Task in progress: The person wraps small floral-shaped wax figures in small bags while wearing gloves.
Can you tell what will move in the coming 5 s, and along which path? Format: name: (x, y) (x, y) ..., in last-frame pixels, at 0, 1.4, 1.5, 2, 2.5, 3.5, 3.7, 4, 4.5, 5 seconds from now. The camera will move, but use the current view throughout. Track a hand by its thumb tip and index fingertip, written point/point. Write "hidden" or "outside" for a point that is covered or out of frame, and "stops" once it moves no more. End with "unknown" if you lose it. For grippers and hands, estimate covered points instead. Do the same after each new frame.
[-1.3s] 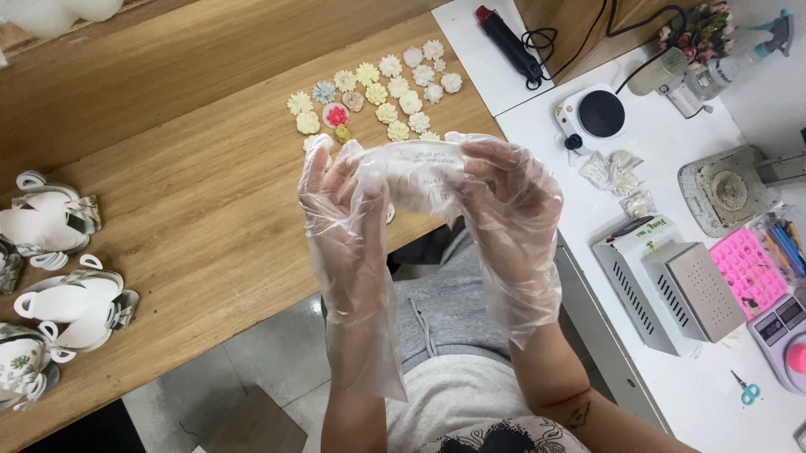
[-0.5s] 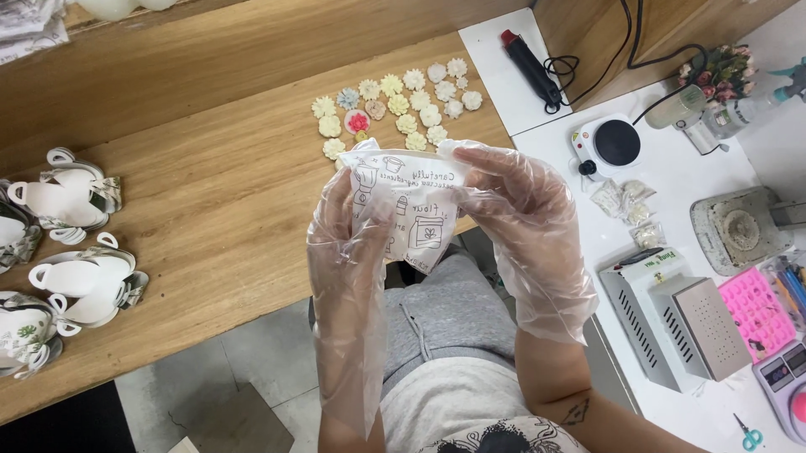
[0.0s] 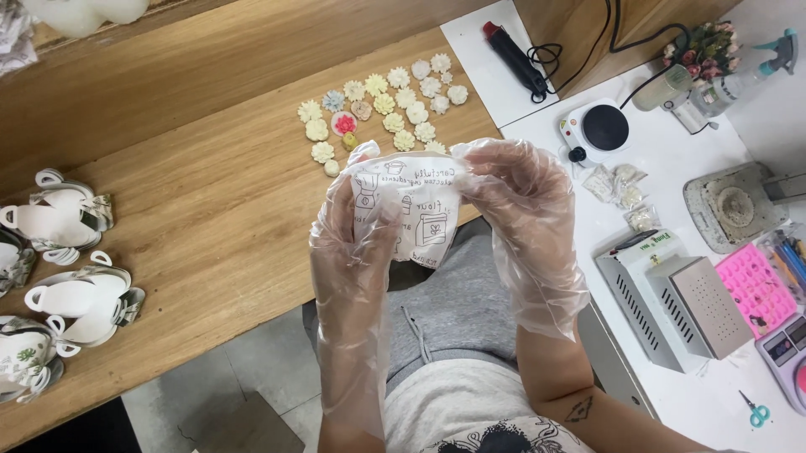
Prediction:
small printed plastic bag: (405, 205) (412, 201) (420, 207) (418, 213) (407, 219) (363, 196) (354, 190) (357, 187) (376, 172) (413, 181)
cream wax flower: hidden hidden hidden hidden hidden (334, 187) (320, 186) (318, 185) (367, 181) (411, 193)
left hand: (400, 205)/(369, 155) (407, 200)/(381, 164) (416, 202)/(389, 166) (419, 200)/(381, 166) (404, 200)/(390, 189) (332, 193)/(312, 128) (330, 203)/(273, 120) (347, 202)/(262, 123) (315, 173)/(309, 114) (404, 196)/(360, 127)
right hand: (466, 185)/(472, 160) (461, 186)/(463, 176) (469, 173)/(468, 165) (433, 214)/(444, 139) (431, 244)/(442, 145) (425, 194)/(468, 143) (415, 218)/(430, 202) (410, 222)/(401, 206) (418, 206)/(399, 184) (435, 196)/(395, 179)

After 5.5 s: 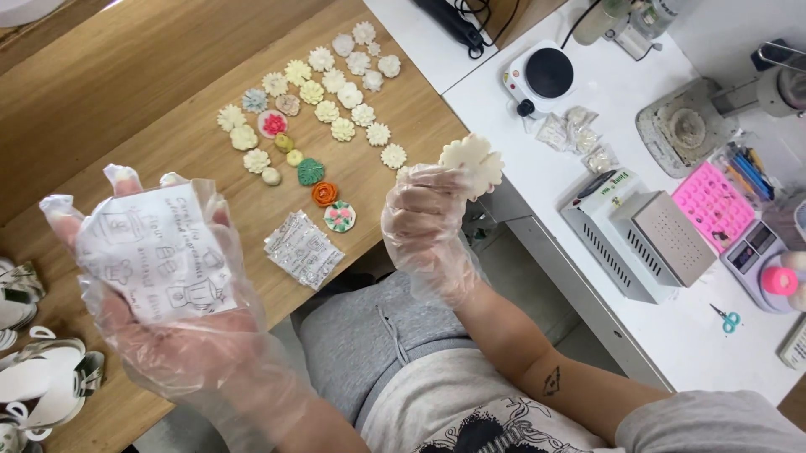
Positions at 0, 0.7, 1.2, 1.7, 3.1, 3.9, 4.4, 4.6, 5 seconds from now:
small printed plastic bag: (161, 252) (144, 258) (123, 267) (135, 262) (89, 319) (208, 220) (301, 242) (320, 251) (263, 222)
cream wax flower: (472, 165) (384, 174) (362, 231) (351, 233) (286, 199) stops
left hand: (161, 264)/(131, 197) (81, 313)/(63, 247) (71, 330)/(43, 262) (80, 317)/(72, 256) (13, 372)/(5, 302) (173, 274)/(105, 240) (314, 240)/(260, 172) (301, 228)/(295, 225) (233, 204)/(235, 212)
right hand: (459, 172)/(469, 182) (394, 171)/(384, 181) (369, 228)/(371, 236) (358, 233)/(359, 242) (293, 207)/(296, 219) (255, 256)/(246, 215) (333, 263)/(332, 245) (335, 238)/(337, 225) (272, 221)/(274, 220)

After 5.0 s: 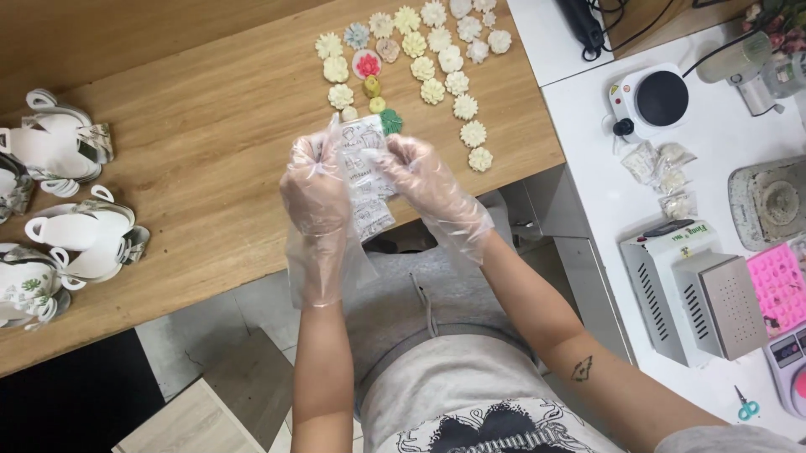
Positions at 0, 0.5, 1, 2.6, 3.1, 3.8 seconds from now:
small printed plastic bag: (361, 157) (340, 182) (356, 198) stops
small printed plastic bag: (678, 205) (678, 205) (678, 205) (708, 205) (671, 98) (468, 206)
left hand: (336, 133)/(334, 141) (309, 162)/(311, 173) (386, 229)/(368, 203) (358, 188)/(329, 161) (458, 135)/(527, 89) (379, 175)/(383, 78)
right hand: (371, 158)/(368, 159) (364, 192)/(376, 206) (387, 223)/(392, 225) (711, 200)/(729, 206) (534, 148)/(622, 98) (457, 252)/(581, 175)

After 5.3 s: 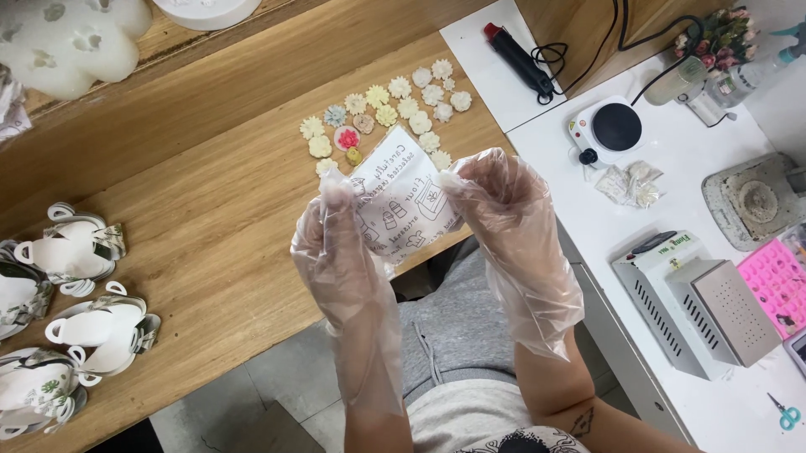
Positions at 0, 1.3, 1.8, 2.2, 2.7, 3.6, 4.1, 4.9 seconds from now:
small printed plastic bag: (401, 198) (410, 153) (408, 162) (414, 163) (415, 172) (449, 168) (443, 176) (445, 211)
left hand: (333, 199)/(359, 206) (403, 207)/(388, 176) (414, 200)/(398, 158) (409, 212)/(402, 167) (410, 213)/(412, 175) (388, 209)/(383, 188) (452, 218)/(380, 170) (429, 223)/(406, 175)
right hand: (451, 189)/(460, 178) (422, 197)/(423, 164) (426, 198)/(434, 161) (422, 215)/(430, 170) (430, 211)/(432, 189) (461, 158)/(456, 158) (465, 197)/(461, 166) (487, 175)/(487, 202)

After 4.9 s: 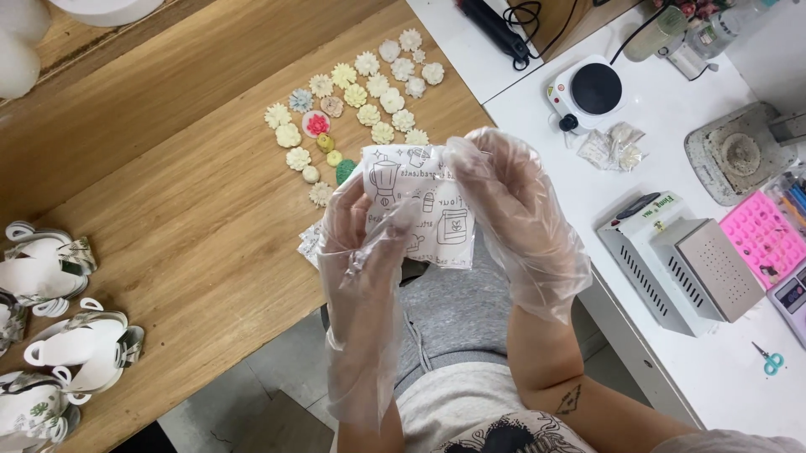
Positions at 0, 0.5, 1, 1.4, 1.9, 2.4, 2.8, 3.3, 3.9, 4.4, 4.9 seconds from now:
small printed plastic bag: (418, 204) (378, 185) (387, 153) (387, 152) (392, 154) (385, 175) (387, 164) (392, 171) (374, 210) (380, 207) (391, 182)
left hand: (401, 219)/(374, 167) (389, 206)/(349, 171) (403, 193)/(380, 166) (399, 194)/(387, 161) (401, 195)/(384, 166) (402, 199)/(358, 189) (396, 204)/(381, 178) (400, 203)/(389, 188) (398, 220)/(383, 202) (397, 212)/(373, 193) (408, 213)/(386, 185)
right hand: (461, 161)/(464, 190) (393, 202)/(408, 155) (412, 176)/(411, 155) (419, 168)/(420, 159) (425, 176)/(417, 164) (398, 190)/(398, 169) (397, 220)/(385, 190) (405, 203)/(407, 180) (466, 148)/(465, 150) (406, 221)/(426, 179) (410, 211)/(425, 174)

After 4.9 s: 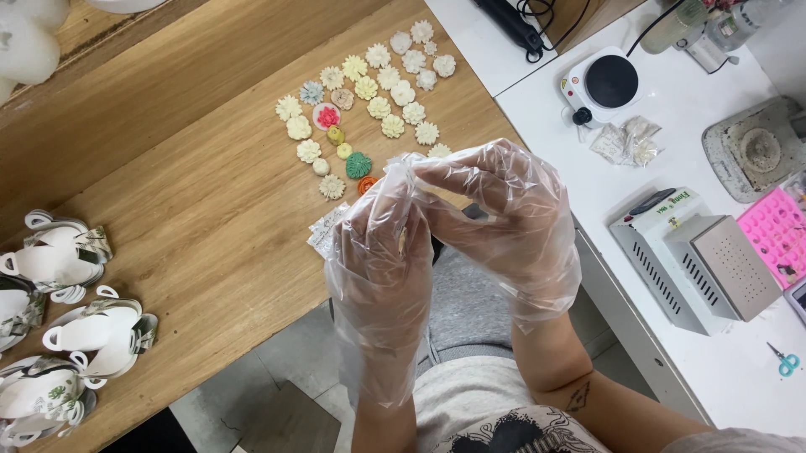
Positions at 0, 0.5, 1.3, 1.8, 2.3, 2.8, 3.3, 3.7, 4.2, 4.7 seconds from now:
small printed plastic bag: (401, 176) (401, 176) (423, 168) (397, 207) (390, 203) (386, 193) (355, 218) (336, 202) (347, 218) (341, 211)
left hand: (418, 208)/(396, 179) (422, 208)/(401, 182) (420, 203)/(408, 186) (390, 196)/(370, 192) (375, 192)/(359, 198) (352, 192)/(343, 171) (316, 198)/(325, 197) (333, 198)/(315, 209) (308, 205)/(302, 203) (305, 199)/(310, 207)
right hand: (420, 206)/(436, 168) (436, 198)/(442, 169) (438, 171)/(448, 168) (410, 204)/(412, 162) (401, 194)/(408, 173) (426, 157)/(426, 159) (405, 192)/(403, 189) (356, 200)/(384, 192) (396, 198)/(404, 206) (412, 225)/(400, 157)

